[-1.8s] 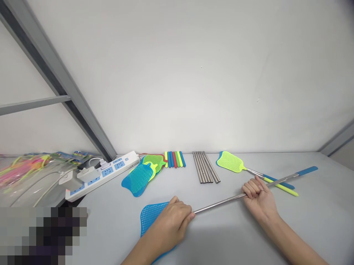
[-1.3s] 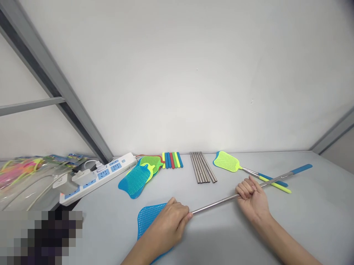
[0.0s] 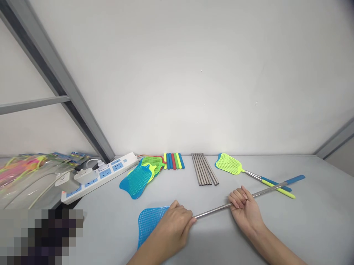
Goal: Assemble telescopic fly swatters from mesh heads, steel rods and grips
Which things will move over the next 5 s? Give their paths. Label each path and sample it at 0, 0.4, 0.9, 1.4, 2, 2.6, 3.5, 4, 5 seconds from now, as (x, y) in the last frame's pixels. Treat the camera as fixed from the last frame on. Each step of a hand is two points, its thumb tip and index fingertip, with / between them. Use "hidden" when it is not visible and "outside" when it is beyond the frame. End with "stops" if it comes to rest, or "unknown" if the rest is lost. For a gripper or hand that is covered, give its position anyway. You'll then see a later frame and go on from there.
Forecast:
left hand: (194, 219)/(190, 230) (195, 217)/(189, 225) (199, 228)/(184, 231) (191, 225)/(181, 233) (189, 221)/(185, 228) (196, 228)/(190, 235) (196, 225)/(190, 232) (193, 219)/(189, 227) (192, 216)/(186, 224)
right hand: (242, 186)/(247, 199) (242, 179)/(248, 189) (245, 176)/(251, 186) (242, 178)/(249, 190) (246, 177)/(253, 189) (246, 184)/(252, 199) (236, 186)/(242, 200) (232, 183)/(236, 197) (226, 185)/(230, 196)

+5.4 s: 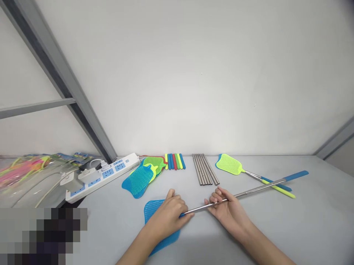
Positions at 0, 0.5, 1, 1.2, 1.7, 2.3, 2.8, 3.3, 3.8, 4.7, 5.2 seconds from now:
blue telescopic fly swatter: (218, 202) (219, 201) (220, 201) (223, 198) (231, 192) (232, 196) (232, 196) (232, 189) (233, 189) (229, 192) (229, 196)
left hand: (193, 214)/(184, 222) (188, 209)/(180, 216) (189, 211)/(181, 211) (186, 207)/(185, 199) (184, 216)/(182, 180) (177, 213)/(188, 186) (178, 213)/(189, 188) (174, 206)/(186, 180) (166, 203)/(185, 182) (174, 207)/(186, 191) (179, 209)/(187, 195)
right hand: (219, 188)/(223, 196) (216, 191)/(212, 199) (217, 191)/(212, 200) (221, 187)/(217, 195) (227, 183)/(223, 191) (225, 184)/(222, 194) (225, 185)/(221, 195) (229, 180)/(221, 188) (227, 183)/(231, 204) (224, 186)/(231, 204) (221, 188)/(229, 209)

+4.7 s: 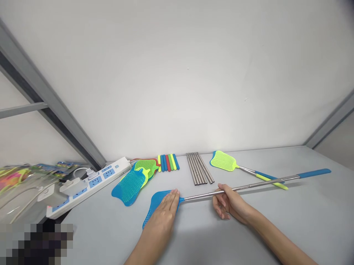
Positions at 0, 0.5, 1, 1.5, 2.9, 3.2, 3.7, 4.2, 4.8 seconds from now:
blue telescopic fly swatter: (223, 191) (224, 195) (225, 197) (227, 199) (231, 203) (233, 201) (229, 196) (224, 191) (221, 193)
left hand: (168, 212)/(180, 194) (173, 213)/(181, 198) (179, 214)/(184, 199) (179, 216)/(185, 201) (178, 225)/(191, 206) (174, 227)/(190, 204) (170, 223)/(194, 197) (172, 211)/(187, 192) (201, 224)/(206, 214)
right hand: (219, 186)/(226, 204) (216, 188)/(224, 209) (215, 189)/(221, 212) (212, 192)/(218, 216) (207, 196)/(218, 223) (207, 196)/(217, 224) (211, 188)/(220, 204) (223, 178)/(228, 195) (220, 181)/(224, 197)

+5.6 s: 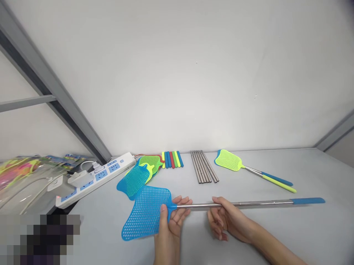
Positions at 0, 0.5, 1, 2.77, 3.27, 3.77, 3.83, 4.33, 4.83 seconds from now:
blue telescopic fly swatter: (219, 205) (217, 206) (221, 211) (208, 195) (209, 196) (210, 197) (209, 197) (209, 200) (209, 200)
left hand: (167, 202)/(180, 198) (171, 209)/(184, 205) (175, 216)/(190, 210) (161, 202)/(173, 198) (177, 198)/(173, 196) (175, 196)/(174, 197) (171, 196)/(175, 198) (165, 198)/(175, 201) (166, 198)/(175, 201)
right hand: (214, 198)/(223, 223) (214, 201)/(225, 225) (212, 205)/(224, 234) (222, 186)/(231, 202) (222, 188)/(230, 204) (222, 188)/(230, 205) (221, 188)/(230, 205) stops

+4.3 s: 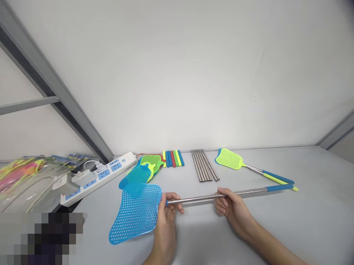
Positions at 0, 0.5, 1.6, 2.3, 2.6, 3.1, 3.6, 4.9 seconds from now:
blue telescopic fly swatter: (209, 197) (209, 197) (210, 197) (207, 194) (209, 198) (209, 203) (210, 202) (209, 205)
left hand: (166, 196)/(175, 198) (167, 196)/(176, 199) (174, 193)/(175, 200) (168, 188)/(169, 206) (156, 189)/(169, 203) (158, 187)/(165, 198) (164, 189)/(179, 192) (178, 195)/(194, 196)
right hand: (221, 187)/(229, 204) (221, 187)/(229, 204) (221, 188)/(229, 205) (219, 188)/(229, 203) (217, 191)/(226, 206) (215, 195)/(220, 219) (219, 193)/(226, 223) (216, 196)/(224, 240)

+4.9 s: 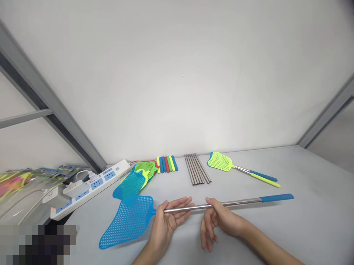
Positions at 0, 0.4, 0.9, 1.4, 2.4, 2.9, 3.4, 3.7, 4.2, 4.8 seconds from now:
blue telescopic fly swatter: (200, 207) (201, 203) (201, 201) (197, 198) (186, 190) (182, 197) (184, 199) (187, 205) (188, 206) (188, 208)
left hand: (171, 200)/(187, 199) (172, 196)/(188, 198) (174, 197)/(188, 201) (172, 196)/(185, 197) (130, 191)/(140, 183) (128, 198)/(133, 194) (132, 203)/(145, 192) (139, 210)/(150, 200) (141, 211)/(151, 204) (141, 213)/(152, 205)
right hand: (207, 198)/(214, 238) (209, 193)/(210, 228) (209, 191)/(217, 214) (212, 185)/(217, 201) (216, 182)/(219, 199) (210, 188)/(209, 211) (210, 190)/(211, 214) (210, 193)/(213, 220) (209, 195)/(212, 225) (209, 197)/(212, 228)

